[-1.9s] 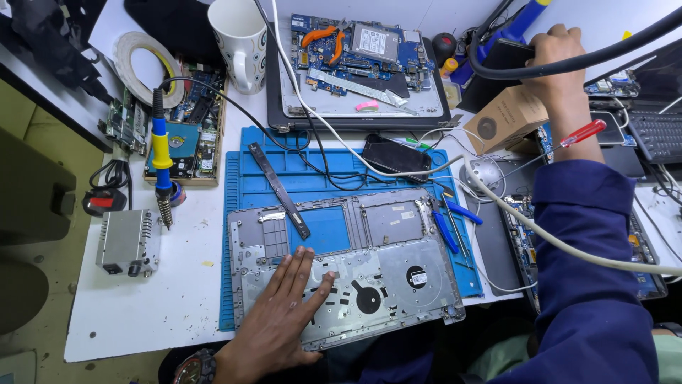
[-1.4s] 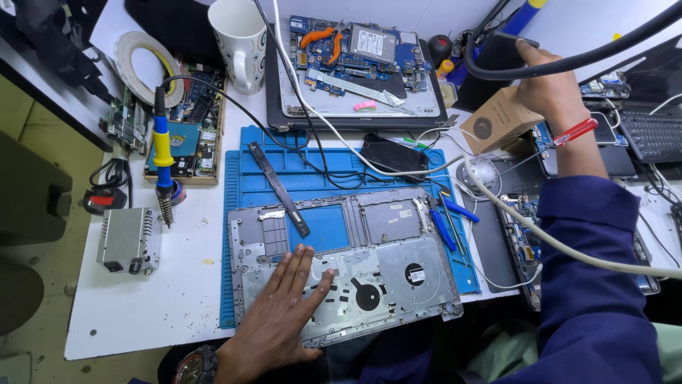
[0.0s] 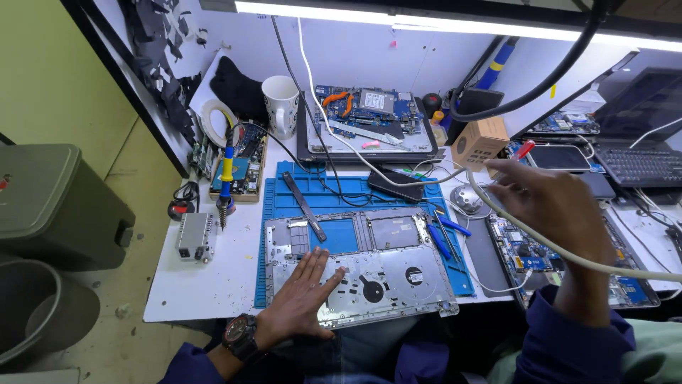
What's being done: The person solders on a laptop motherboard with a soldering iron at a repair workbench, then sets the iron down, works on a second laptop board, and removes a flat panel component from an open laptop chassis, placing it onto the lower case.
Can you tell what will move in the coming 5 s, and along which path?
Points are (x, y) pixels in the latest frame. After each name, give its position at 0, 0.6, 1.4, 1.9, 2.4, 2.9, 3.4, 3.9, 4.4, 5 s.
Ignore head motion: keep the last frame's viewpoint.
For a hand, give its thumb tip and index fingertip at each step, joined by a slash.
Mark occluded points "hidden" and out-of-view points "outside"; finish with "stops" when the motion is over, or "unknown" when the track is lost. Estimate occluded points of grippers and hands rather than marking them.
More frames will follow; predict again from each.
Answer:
orange-handled cutters: (340, 100) (340, 100) (349, 85) (419, 98) (486, 110) stops
small blue circuit board with silver drive: (376, 102) (376, 102) (376, 102) (376, 102) (376, 102) (369, 101) (372, 103) (370, 102) (365, 106) (368, 64)
left hand: (334, 339)/(346, 267) (337, 343)/(346, 262) (341, 338)/(342, 261) (342, 349)/(341, 256) stops
right hand: (492, 191)/(487, 164) (394, 114)/(380, 104) (354, 109)/(346, 74) (467, 98)/(486, 90) (473, 111)/(484, 93) (378, 123)/(359, 85) (376, 123)/(362, 87) (376, 122)/(360, 82) (363, 127)/(345, 89) (367, 87)/(379, 67)

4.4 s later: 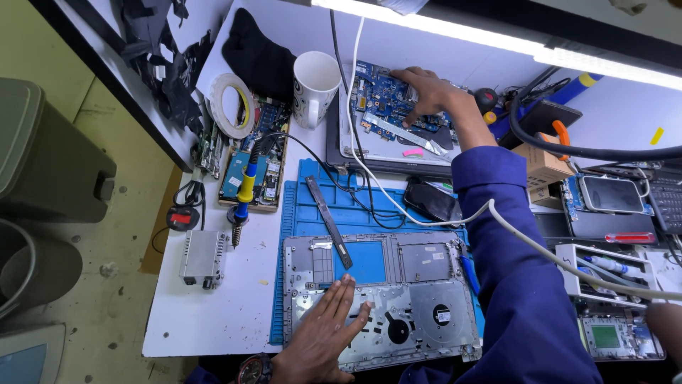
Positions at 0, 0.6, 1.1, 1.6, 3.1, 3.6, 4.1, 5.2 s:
small blue circuit board with silver drive: (410, 96) (431, 48) (409, 88) hidden hidden hidden hidden hidden
blue laptop motherboard with ribbon cable: (399, 102) (399, 102) (403, 101) (402, 102) (410, 100) (420, 89) (456, 71) (456, 74)
left hand: outside/(372, 302) outside/(371, 303) outside/(370, 302) outside/(372, 300) outside/(372, 297) outside/(372, 299) outside/(372, 303) (411, 147)/(394, 128)
right hand: (406, 127)/(391, 71) (428, 84)/(446, 57) (407, 118)/(389, 73) (405, 129)/(380, 74) (417, 127)/(391, 74) (430, 112)/(405, 56) (462, 100)/(441, 35) (473, 109)/(448, 35)

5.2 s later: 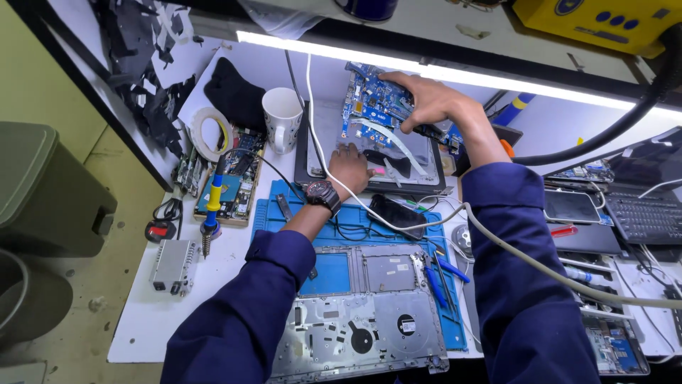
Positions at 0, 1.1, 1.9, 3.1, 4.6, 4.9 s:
blue laptop motherboard with ribbon cable: (394, 105) (379, 128) (379, 125) (380, 120) (375, 128) (373, 136)
grey laptop touchpad with ribbon cable: hidden hidden hidden hidden (395, 258) (374, 311)
left hand: (375, 171)/(359, 156) (375, 156)/(362, 159) (373, 145)/(358, 149) (373, 148)/(370, 149) (402, 254)/(418, 241) (386, 340)/(408, 324)
right hand: (406, 130)/(381, 74) (395, 147)/(373, 108) (399, 145)/(378, 116) (400, 133)/(386, 116) (396, 143)/(380, 125) (391, 161)/(376, 133)

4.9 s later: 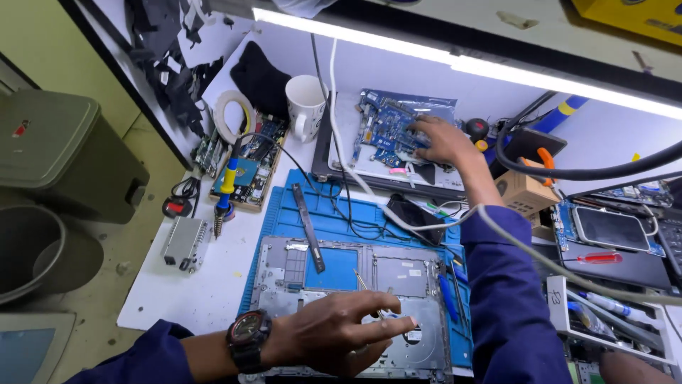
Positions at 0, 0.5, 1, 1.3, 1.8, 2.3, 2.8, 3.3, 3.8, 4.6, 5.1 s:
long black plastic strip: (308, 227) (308, 227) (308, 227) (310, 217) (311, 224) (321, 195) stops
grey laptop touchpad with ribbon cable: (378, 307) (305, 292) (337, 313) (352, 322) (348, 325) (341, 328) (350, 323) (363, 259) (334, 263) (335, 263) (373, 275)
left hand: (388, 338)/(412, 326) (310, 330)/(321, 323) (335, 356)/(341, 349) (310, 263)/(332, 253) (315, 230)/(331, 233) (339, 254)/(344, 238) (331, 245)/(343, 240) (324, 230)/(335, 226) (321, 242)/(328, 228) (314, 274)/(334, 247) (333, 268)/(340, 234)
right hand: (417, 157)/(405, 127) (443, 228)/(449, 218) (360, 335)/(342, 294) (369, 336)/(362, 289) (361, 340)/(352, 291) (362, 337)/(347, 300) (357, 333)/(345, 304) (382, 262)/(346, 253) (330, 281)/(335, 252) (330, 278)/(339, 253) (383, 285)/(382, 274)

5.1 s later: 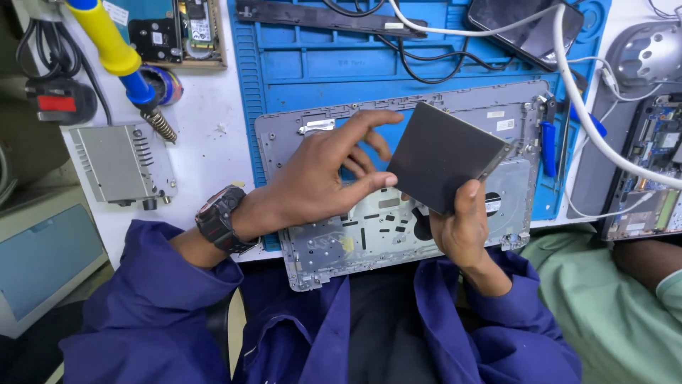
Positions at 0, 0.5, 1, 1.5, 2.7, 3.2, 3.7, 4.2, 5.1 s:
grey laptop touchpad with ribbon cable: (445, 158) (413, 152) (386, 114) (393, 155) (380, 141) (383, 143) (384, 143) (391, 148) (410, 158)
left hand: (394, 184)/(400, 118) (378, 149)/(382, 127) (363, 138)/(353, 114) (375, 148)/(382, 128) (337, 143)/(376, 121) (347, 163)/(363, 130) (346, 161)/(363, 123) (367, 179)/(382, 111) (320, 106)/(335, 96)
right hand: (471, 184)/(455, 146) (424, 205)/(414, 177) (451, 169)/(441, 146) (440, 156)/(464, 149) (414, 138)/(428, 106) (413, 139)/(428, 106) (428, 158)/(436, 103) (437, 161)/(450, 102) (422, 145)/(442, 122)

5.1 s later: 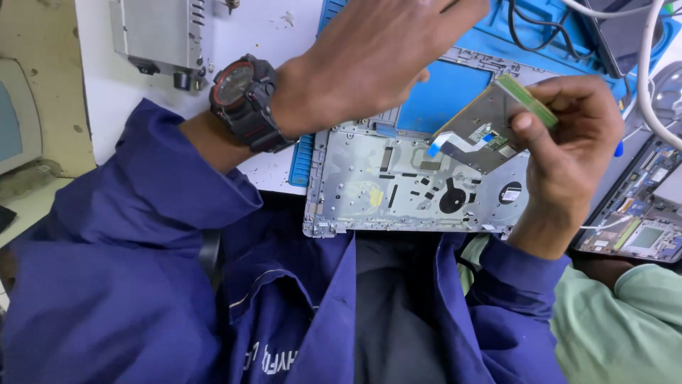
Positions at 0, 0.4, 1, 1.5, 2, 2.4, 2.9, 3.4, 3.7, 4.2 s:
grey laptop touchpad with ribbon cable: (493, 125) (449, 112) (440, 108) (450, 106) (450, 109) (449, 106) (450, 107) (440, 106) (446, 106) (446, 106)
left hand: (415, 38)/(456, 27) (394, 23)/(403, 47) (403, 18)/(412, 35) (409, 19)/(415, 35) (402, 26)/(414, 46) (430, 114)/(439, 43) (432, 122)/(445, 45) (434, 104)/(439, 45) (447, 86)/(452, 41) (430, 126)/(443, 72)
right hand: (514, 113)/(536, 96) (457, 93)/(468, 75) (455, 80)/(464, 74) (460, 142)/(471, 124) (469, 143)/(473, 132) (513, 147)/(492, 139) (510, 142)/(481, 126) (493, 155)/(485, 130) (509, 170)/(499, 150) (476, 182)/(465, 158)

